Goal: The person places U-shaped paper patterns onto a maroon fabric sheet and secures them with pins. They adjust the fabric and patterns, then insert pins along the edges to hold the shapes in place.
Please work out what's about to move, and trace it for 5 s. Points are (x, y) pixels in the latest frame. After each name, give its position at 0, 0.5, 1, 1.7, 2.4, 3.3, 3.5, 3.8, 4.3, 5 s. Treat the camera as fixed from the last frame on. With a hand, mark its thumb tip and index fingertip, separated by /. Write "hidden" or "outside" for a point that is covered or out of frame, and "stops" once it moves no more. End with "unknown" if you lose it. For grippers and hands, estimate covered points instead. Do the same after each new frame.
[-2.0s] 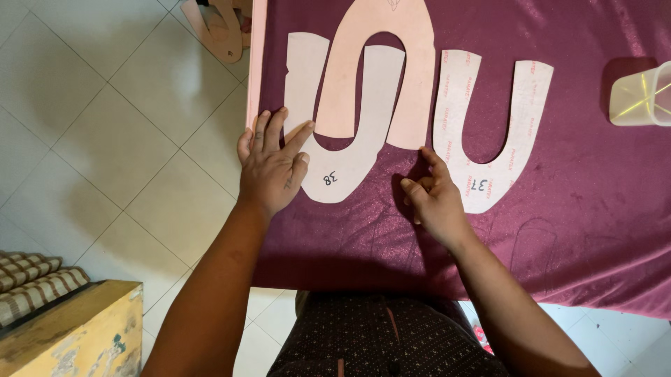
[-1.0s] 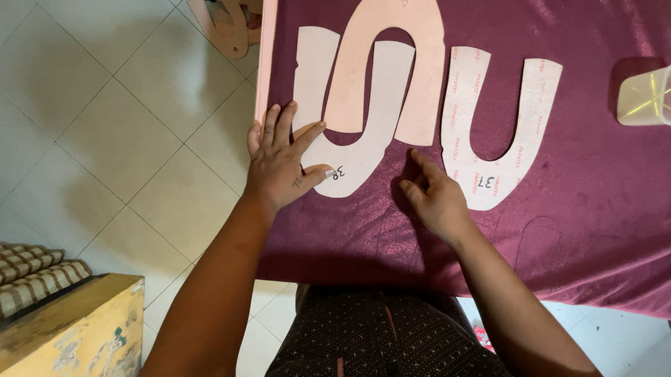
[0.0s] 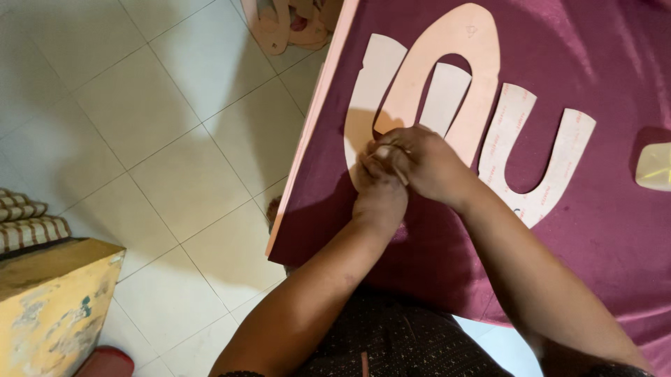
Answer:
thin yellow marking stick: (398, 148) hidden hidden (366, 84) (365, 76) (378, 44) (378, 41) (379, 38) (393, 58) (392, 59)
left hand: (385, 185)/(381, 159) (389, 211)/(387, 190) (387, 188)/(374, 163) (361, 166)/(363, 127) (370, 146)/(354, 109) (365, 143)/(355, 99) (350, 151)/(367, 95) (348, 151)/(366, 89) (355, 141)/(360, 84) (351, 141)/(359, 87)
right hand: (388, 150)/(378, 141) (354, 164)/(354, 164) (350, 127)/(350, 134) (364, 90)/(365, 90) (363, 77)/(367, 78) (369, 45)/(374, 44) (370, 44)/(373, 47) (370, 39)/(373, 39) (395, 53)/(398, 50) (395, 58)/(398, 54)

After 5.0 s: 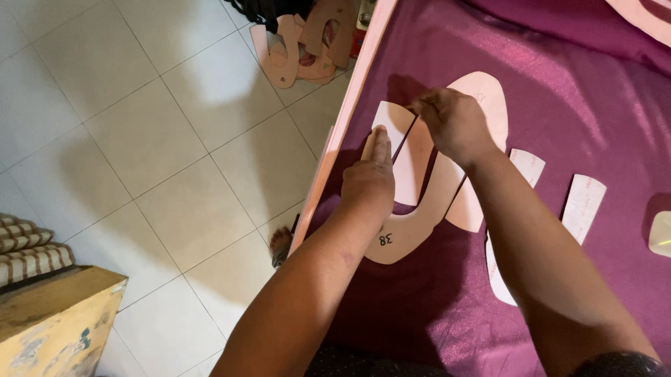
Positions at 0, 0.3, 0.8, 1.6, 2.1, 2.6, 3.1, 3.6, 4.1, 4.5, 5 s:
thin yellow marking stick: (414, 106) (422, 111) (405, 101) (401, 143) (396, 156) (389, 169) (386, 187) (390, 202) hidden hidden hidden
left hand: (369, 181)/(379, 128) (370, 180)/(376, 131) (366, 184)/(382, 127) (354, 221)/(378, 139) (360, 224)/(380, 136) (363, 225)/(378, 136) (368, 224)/(380, 133) (369, 224)/(377, 134) (370, 223)/(379, 133) (367, 219)/(380, 134) (371, 224)/(379, 131)
right hand: (418, 106)/(420, 101) (429, 109)/(430, 106) (405, 93)/(407, 94) (403, 137)/(405, 135) (410, 127)/(412, 124) (395, 173)/(394, 167) (394, 193)/(391, 186) (398, 208)/(396, 199) (433, 198)/(433, 192) (409, 218)/(410, 211) (426, 204)/(426, 195)

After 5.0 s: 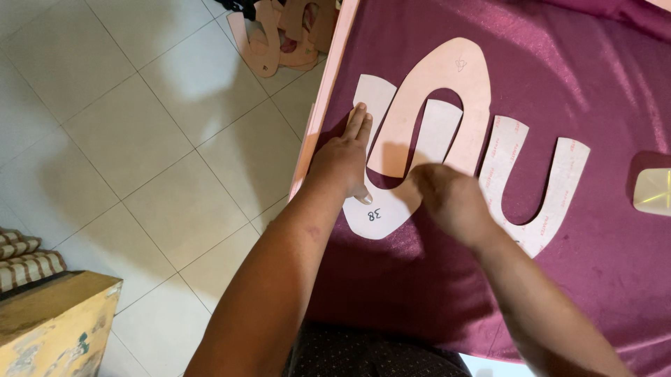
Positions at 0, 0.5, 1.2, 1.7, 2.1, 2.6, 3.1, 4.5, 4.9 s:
thin yellow marking stick: hidden hidden (433, 98) (432, 97) (445, 102) (458, 110) (435, 101) (450, 141) hidden
left hand: (362, 204)/(365, 110) (368, 144)/(356, 98) (364, 193)/(414, 138) (363, 186)/(414, 134) (363, 185)/(415, 132) (359, 184)/(417, 135) (364, 185)/(415, 133) (357, 175)/(414, 130) (356, 181)/(411, 129)
right hand: (415, 179)/(415, 171) (432, 137)/(430, 136) (439, 96)/(435, 99) (438, 94)/(436, 95) (446, 101)/(448, 97) (467, 108)/(468, 108) (438, 99)/(438, 98) (455, 145)/(453, 142) (445, 174)/(442, 170)

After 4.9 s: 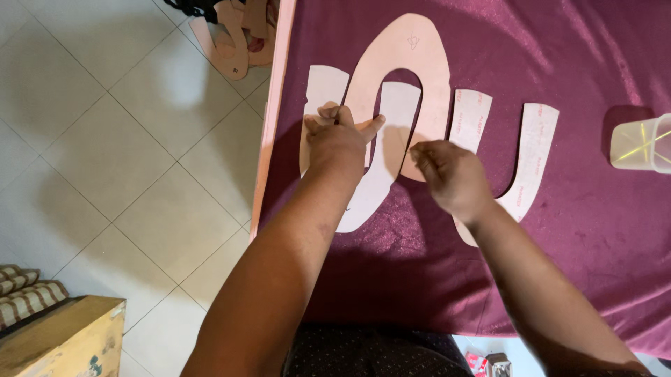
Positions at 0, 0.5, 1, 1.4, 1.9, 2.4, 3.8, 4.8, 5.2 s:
thin yellow marking stick: hidden hidden hidden hidden hidden (363, 223) (340, 218) (337, 217) (373, 218)
left hand: (330, 176)/(379, 115) (331, 184)/(379, 117) (324, 172)/(371, 105) (316, 164)/(366, 102) (320, 175)/(356, 107) (339, 196)/(361, 108) (342, 197)/(349, 111) stops
right hand: (417, 158)/(414, 153) (400, 188)/(398, 184) (385, 215)/(382, 207) (381, 227)/(376, 219) (375, 231)/(370, 224) (367, 234)/(368, 228) (346, 228)/(343, 219) (341, 230)/(338, 219) (387, 219)/(385, 212)

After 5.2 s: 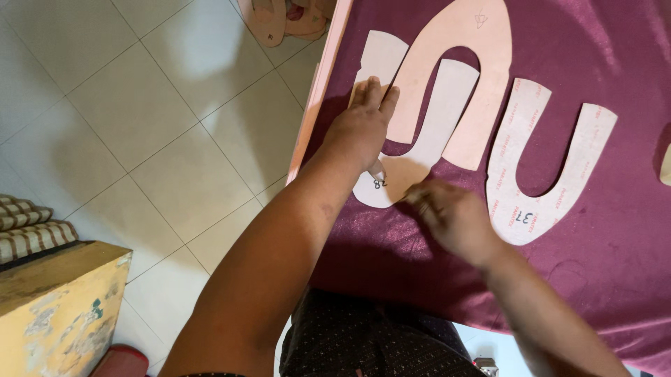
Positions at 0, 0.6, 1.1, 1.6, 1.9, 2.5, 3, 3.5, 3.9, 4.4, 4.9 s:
white U-shaped pattern marked 38: (391, 168) (391, 168) (391, 168) (391, 168) (391, 168) (391, 168) (391, 168) (391, 168) (391, 168) (396, 164) (376, 146)
peach U-shaped pattern: (465, 34) (465, 34) (465, 34) (476, 16) (479, 9) (479, 5) (479, 4) (468, 10) outside outside outside
white U-shaped pattern marked 37: (527, 207) (527, 207) (527, 207) (527, 207) (527, 207) (527, 207) (527, 207) (527, 207) (527, 207) (521, 199) (547, 183)
thin yellow marking stick: (402, 200) (440, 168) (468, 145) hidden hidden hidden hidden hidden outside (556, 172) (635, 164)
left hand: (373, 176)/(394, 85) (365, 177)/(392, 90) (367, 176)/(383, 99) (320, 226)/(315, 187) (323, 226)/(321, 184) (354, 216)/(361, 171) (355, 212)/(353, 173) (350, 210)/(344, 177) (352, 206)/(344, 177) (367, 136)/(333, 106) (327, 92)/(325, 82)
right hand: (416, 202)/(415, 195) (439, 161)/(438, 159) (450, 153)/(479, 137) (440, 128)/(486, 125) (441, 118)/(484, 117) (448, 120)/(466, 98) (461, 78)/(500, 53) (458, 53)/(493, 28) outside (519, 167)/(567, 177) (598, 151)/(605, 161)

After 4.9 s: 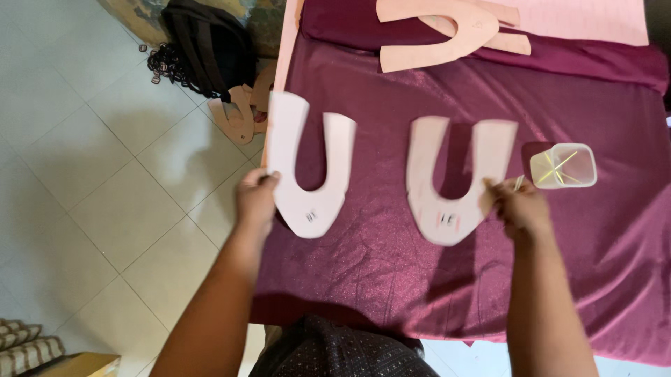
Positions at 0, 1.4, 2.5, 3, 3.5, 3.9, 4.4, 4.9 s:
white U-shaped pattern marked 38: (310, 202) (365, 111) (360, 117) stops
white U-shaped pattern marked 37: (450, 208) (449, 141) stops
thin yellow marking stick: (518, 184) (413, 176) (415, 180) (414, 182) (413, 182) (413, 183) (412, 183) (413, 192)
left hand: (280, 173)/(278, 166) (319, 199)/(315, 177) (310, 198)/(313, 185) (318, 200)/(317, 186) stops
right hand: (491, 180)/(499, 186) (397, 180)/(405, 169) (400, 189)/(411, 177) (400, 189)/(409, 176) (400, 190)/(410, 181) (399, 189)/(410, 180) (400, 193)/(410, 184) (396, 207)/(408, 181)

